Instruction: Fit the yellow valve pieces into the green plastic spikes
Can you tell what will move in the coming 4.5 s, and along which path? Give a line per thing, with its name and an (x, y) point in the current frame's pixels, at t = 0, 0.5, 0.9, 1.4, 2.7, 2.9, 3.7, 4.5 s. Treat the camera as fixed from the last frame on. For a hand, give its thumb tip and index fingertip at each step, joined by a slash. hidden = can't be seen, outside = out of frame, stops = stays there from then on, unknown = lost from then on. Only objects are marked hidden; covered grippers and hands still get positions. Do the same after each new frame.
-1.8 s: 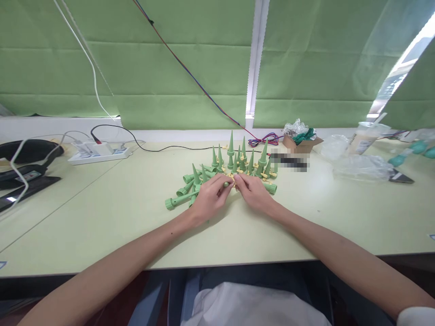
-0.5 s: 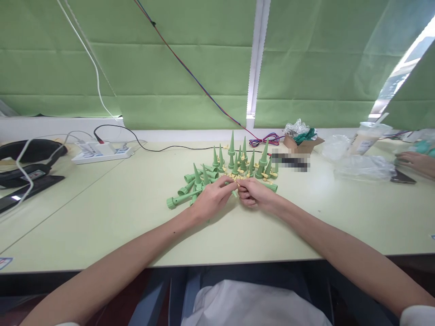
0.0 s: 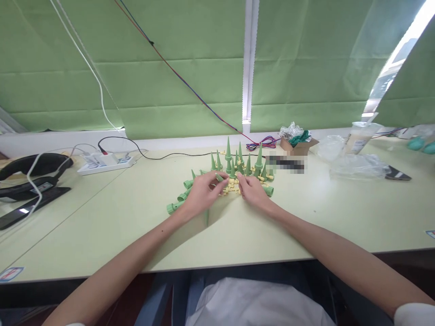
green plastic spike: (220, 179) (201, 156) (202, 161) stops
green plastic spike: hidden hidden hidden hidden hidden (209, 154) (231, 194) (224, 182)
left hand: (228, 180)/(228, 181) (208, 155)/(204, 158) (212, 160)/(205, 163) (203, 173)/(201, 165) (201, 157)/(199, 158) (203, 144)/(201, 146) (235, 189)/(227, 195) (229, 180)/(229, 180)
right hand: (236, 172)/(244, 189) (229, 183)/(242, 194) (228, 186)/(241, 196) (226, 188)/(240, 197) (224, 191)/(237, 202) (227, 185)/(235, 200) (236, 176)/(237, 187) (237, 182)/(235, 182)

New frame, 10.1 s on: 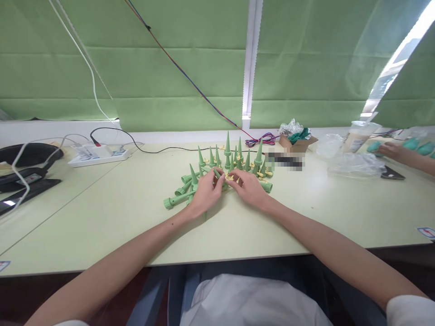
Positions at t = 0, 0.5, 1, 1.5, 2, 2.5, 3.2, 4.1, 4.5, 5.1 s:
green plastic spike: (222, 177) (222, 179) (224, 179) (225, 183) (229, 181) (229, 170) (228, 178) (230, 171) (229, 176) (232, 182)
left hand: (225, 176)/(224, 178) (227, 178)/(227, 182) (228, 181)/(230, 174) (226, 172)/(225, 185) (232, 179)/(223, 186) (228, 172)/(225, 180) (226, 171)/(230, 188) (229, 177)/(227, 178) (228, 172)/(229, 190) (235, 184)/(227, 184)
right hand: (228, 181)/(229, 180) (229, 183)/(236, 189) (232, 174)/(240, 185) (232, 173)/(235, 181) (235, 171)/(241, 184) (235, 169)/(240, 180) (235, 172)/(240, 183) stops

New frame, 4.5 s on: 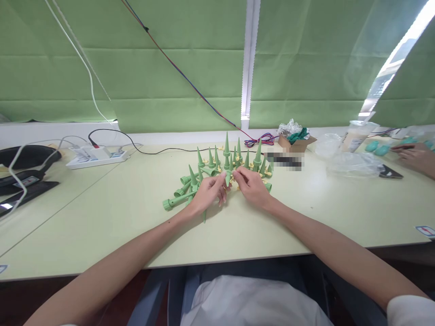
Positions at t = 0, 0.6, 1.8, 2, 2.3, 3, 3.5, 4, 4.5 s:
green plastic spike: (228, 177) (231, 183) (227, 179) (229, 179) (228, 175) (229, 176) (228, 177) (232, 185) (230, 179)
left hand: (227, 173)/(228, 191) (234, 185)/(226, 184) (225, 172)/(228, 190) (228, 176)/(228, 187) (233, 182)/(230, 184) (230, 183)/(232, 180) (227, 173)/(226, 189) (233, 181)/(226, 190) (231, 183)/(229, 178)

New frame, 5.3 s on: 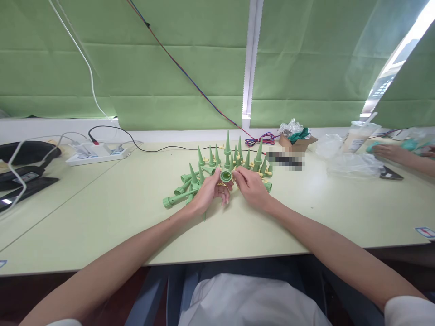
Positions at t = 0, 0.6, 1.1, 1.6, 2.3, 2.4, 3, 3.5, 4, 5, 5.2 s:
green plastic spike: (226, 176) (230, 176) (230, 174) (230, 178) (230, 180) (230, 180) (231, 186) (233, 189) (231, 189) stops
left hand: (222, 168)/(231, 186) (235, 185)/(230, 186) (232, 183)/(232, 179) (230, 174)/(230, 191) (233, 186)/(226, 192) (233, 186)/(226, 193) (236, 187)/(229, 199) (236, 181)/(232, 194) (234, 179)/(234, 192) (237, 187)/(232, 192) (237, 186)/(233, 192)

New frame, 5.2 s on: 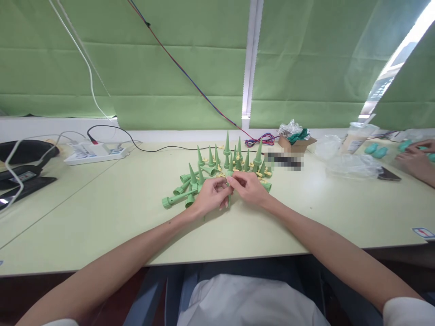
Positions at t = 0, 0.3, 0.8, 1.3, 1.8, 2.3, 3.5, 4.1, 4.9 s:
yellow valve piece: hidden hidden hidden (234, 184) (232, 185) (232, 190) stops
yellow valve piece: hidden hidden hidden hidden hidden (236, 180) (228, 177) stops
left hand: (237, 187)/(233, 193) (236, 187)/(233, 193) (237, 187)/(232, 191) (239, 191)/(231, 191) (233, 191)/(230, 175) (234, 195)/(229, 183) (227, 174)/(224, 187) stops
right hand: (228, 178)/(239, 189) (228, 178)/(238, 189) (229, 178)/(239, 188) (235, 168)/(238, 185) (240, 172)/(239, 174) (236, 183)/(238, 182) (230, 176)/(232, 181) (229, 183)/(228, 183) (229, 180)/(230, 183)

